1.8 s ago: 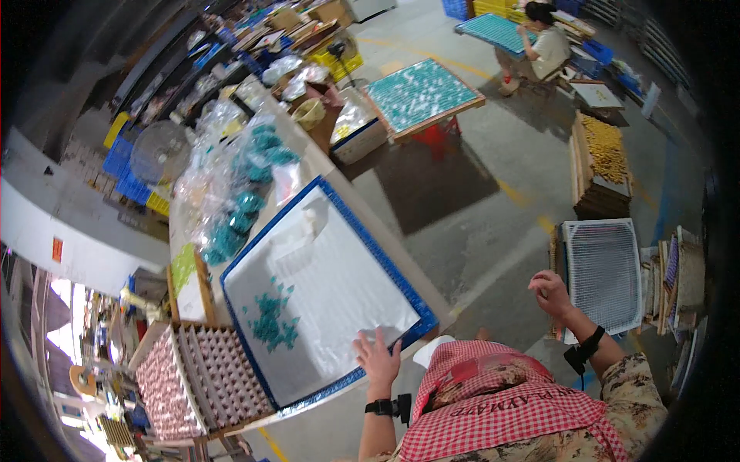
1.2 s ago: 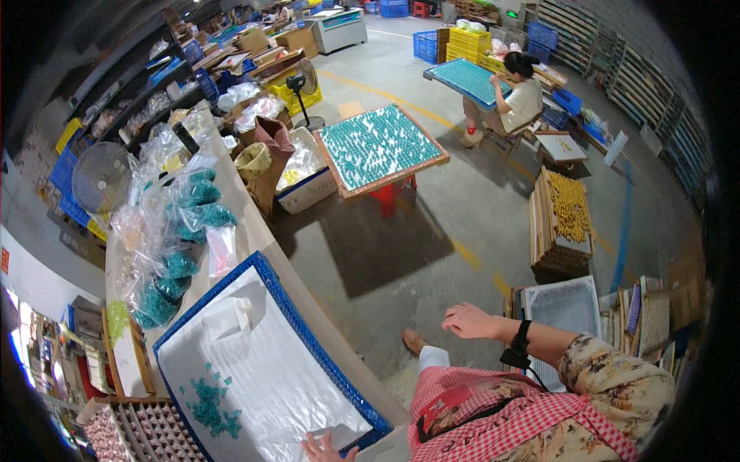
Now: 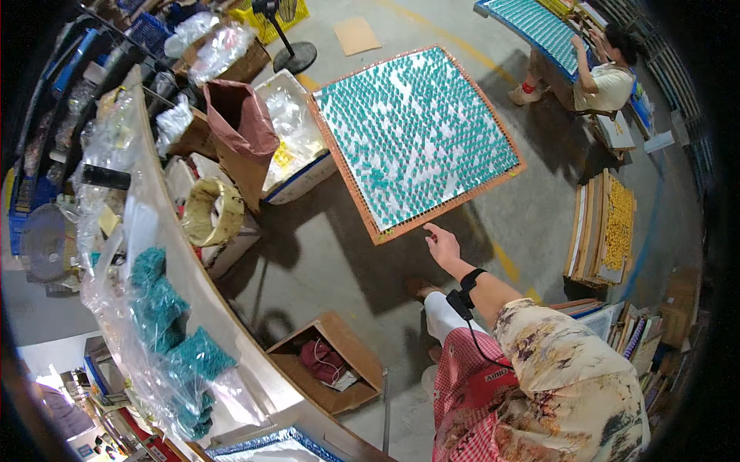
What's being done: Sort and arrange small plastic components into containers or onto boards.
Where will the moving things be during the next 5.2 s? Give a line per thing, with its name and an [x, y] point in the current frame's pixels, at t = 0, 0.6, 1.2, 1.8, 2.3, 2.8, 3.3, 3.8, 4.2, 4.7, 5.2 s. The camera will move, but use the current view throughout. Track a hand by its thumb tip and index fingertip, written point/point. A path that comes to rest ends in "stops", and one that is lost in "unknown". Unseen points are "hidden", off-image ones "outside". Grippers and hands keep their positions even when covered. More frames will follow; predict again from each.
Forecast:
left hand: outside [388, 447]/[379, 440] [374, 458]/[364, 450] outside/[356, 461] outside outside outside outside outside stops
right hand: [428, 238]/[427, 226] [413, 226]/[413, 218] [393, 257]/[395, 252] [400, 359]/[401, 351] [452, 354]/[448, 347] [382, 421]/[374, 415] outside outside outside/[246, 461] outside outside

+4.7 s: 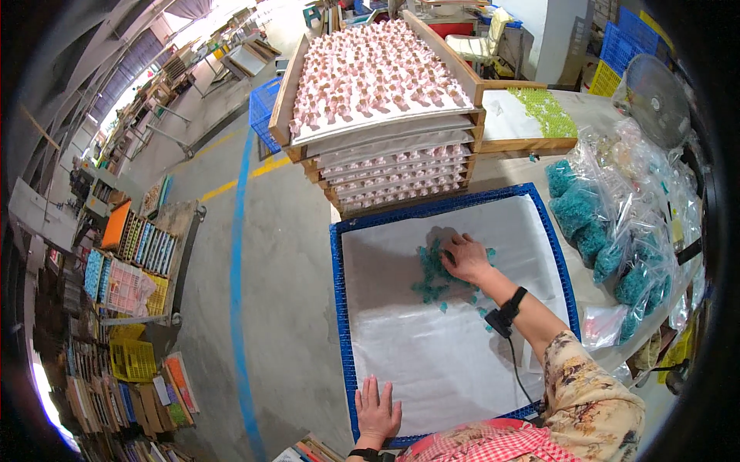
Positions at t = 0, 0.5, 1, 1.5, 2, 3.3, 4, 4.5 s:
pile of small teal plastic pieces: [445, 273] [460, 288] [470, 290] [462, 317] [464, 315] [460, 323] [454, 331] [464, 325]
right hand: [445, 256]/[448, 247] [438, 249]/[441, 233] [434, 295]/[435, 286] [471, 263]/[475, 249] [485, 259]/[490, 244] [476, 296]/[481, 288] [453, 291]/[451, 274] [450, 290]/[444, 276]

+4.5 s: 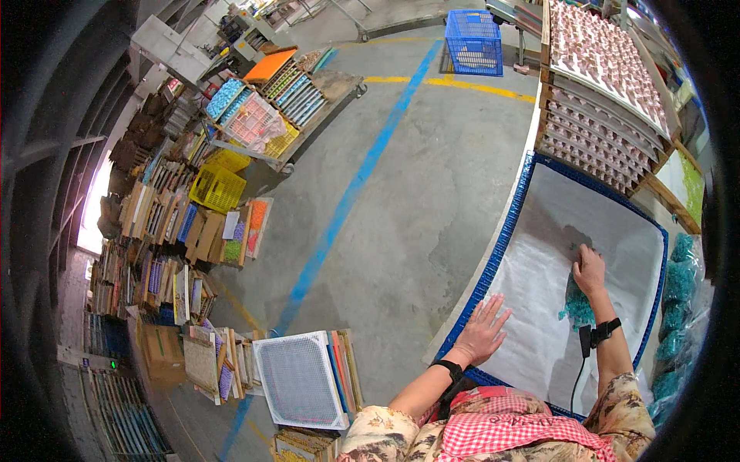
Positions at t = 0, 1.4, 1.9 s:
right hand: [577, 270]/[580, 254] [587, 263]/[596, 244] [579, 282]/[587, 265]

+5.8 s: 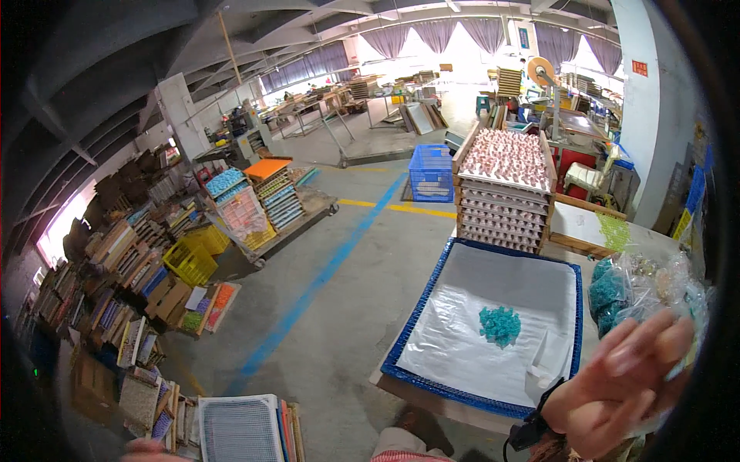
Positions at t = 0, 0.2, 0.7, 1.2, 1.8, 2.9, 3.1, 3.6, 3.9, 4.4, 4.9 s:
left hand: [153, 411]/[142, 409] [256, 426]/[252, 416] [235, 427]/[234, 416] [236, 368]/[236, 360] [229, 291]/[228, 288] [207, 211]/[207, 211] [211, 202]/[212, 200] [222, 203]/[224, 199] [222, 200]/[223, 198] stops
right hand: [615, 432]/[632, 383] [456, 410]/[458, 408] [251, 359]/[242, 355] [266, 304]/[261, 301] [254, 243]/[248, 241] [231, 200]/[232, 197] stops

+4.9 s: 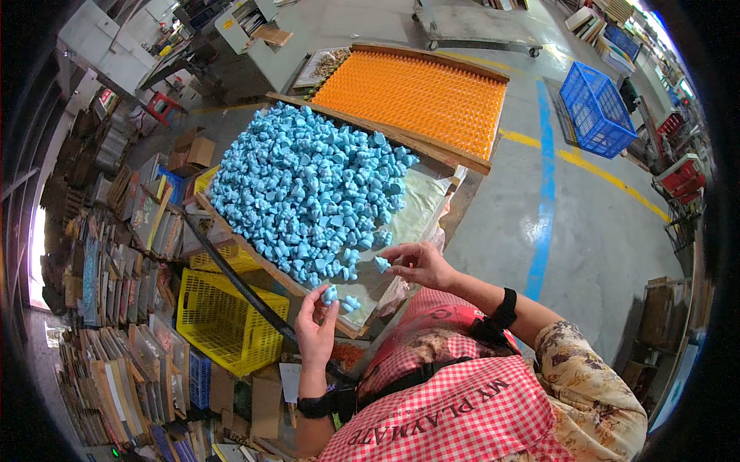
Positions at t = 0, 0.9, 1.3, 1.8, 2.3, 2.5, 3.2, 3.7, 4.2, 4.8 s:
light blue plastic figure: [330, 296] [314, 292] hidden hidden hidden hidden hidden hidden hidden hidden
left hand: [337, 301]/[328, 288] [325, 296]/[306, 280] [354, 321]/[343, 299] [350, 319]/[344, 297] [366, 340]/[367, 319] [390, 340]/[396, 323] [339, 264]/[346, 260] [346, 268]/[355, 265] [350, 273]/[356, 280] [350, 275]/[354, 280]
right hand: [390, 273]/[383, 257] [385, 271]/[374, 255] [407, 281]/[396, 272] [494, 348]/[489, 343] [529, 369]/[525, 365] [526, 380]/[522, 376] [520, 390]/[519, 387] [511, 383]/[509, 380] [506, 390]/[506, 387] [514, 384]/[512, 380]

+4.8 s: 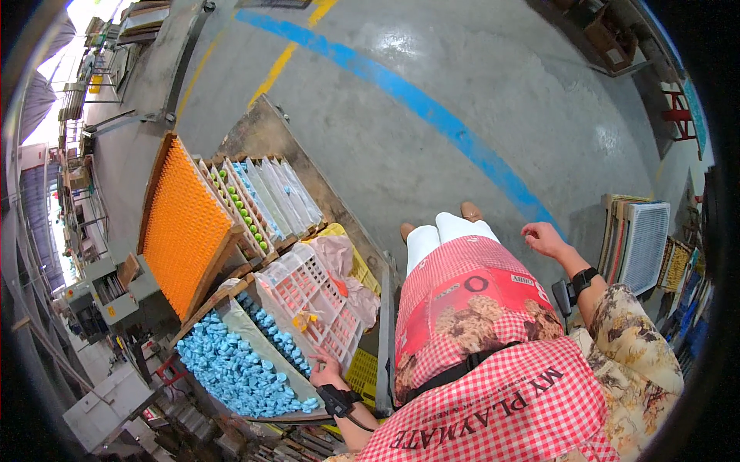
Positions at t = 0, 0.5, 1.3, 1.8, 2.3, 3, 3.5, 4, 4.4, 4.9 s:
left hand: [315, 361]/[326, 349] [333, 366]/[330, 363] [352, 359]/[324, 367] [331, 341]/[305, 348] [311, 325]/[310, 339] [310, 328]/[318, 335] [314, 328]/[321, 334] [314, 323]/[319, 329] [338, 322]/[316, 325] [377, 284]/[372, 273]
right hand: [528, 239]/[524, 235] [533, 262]/[530, 259] [523, 255]/[522, 256] [526, 259]/[523, 258] [529, 259]/[526, 258] [530, 255]/[526, 254] [526, 245]/[522, 243] [532, 256]/[528, 253] [545, 250]/[541, 247] [564, 249]/[561, 246]

